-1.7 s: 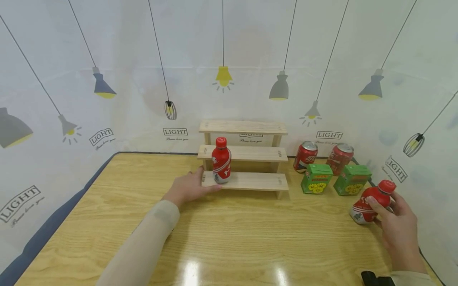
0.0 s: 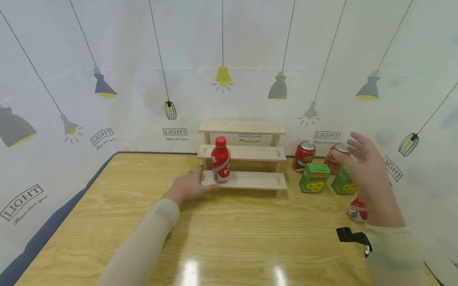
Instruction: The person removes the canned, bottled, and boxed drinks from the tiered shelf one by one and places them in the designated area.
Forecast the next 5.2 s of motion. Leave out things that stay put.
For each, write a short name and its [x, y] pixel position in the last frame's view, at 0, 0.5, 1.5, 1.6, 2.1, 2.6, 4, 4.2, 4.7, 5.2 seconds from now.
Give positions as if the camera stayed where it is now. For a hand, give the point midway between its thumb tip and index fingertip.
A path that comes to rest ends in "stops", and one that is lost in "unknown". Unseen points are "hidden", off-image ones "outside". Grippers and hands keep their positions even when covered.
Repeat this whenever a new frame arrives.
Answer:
red plastic drink bottle: [221, 161] [221, 161] [221, 161] [222, 162] [227, 163] [243, 164] [287, 172] [299, 175] [318, 194] [321, 196]
right hand: [337, 139] [258, 142] [221, 148] [221, 148] [228, 149] [243, 150] [288, 157] [300, 161] [319, 178] [319, 179]

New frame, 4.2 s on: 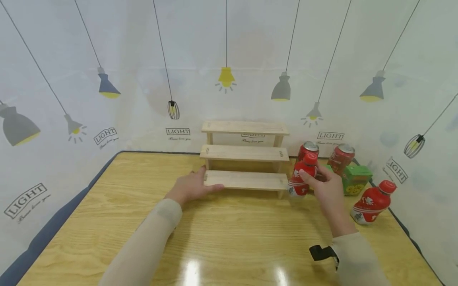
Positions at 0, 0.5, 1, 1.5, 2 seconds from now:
red plastic drink bottle: [303, 176] [321, 195] stops
right hand: [303, 162] [322, 179] stops

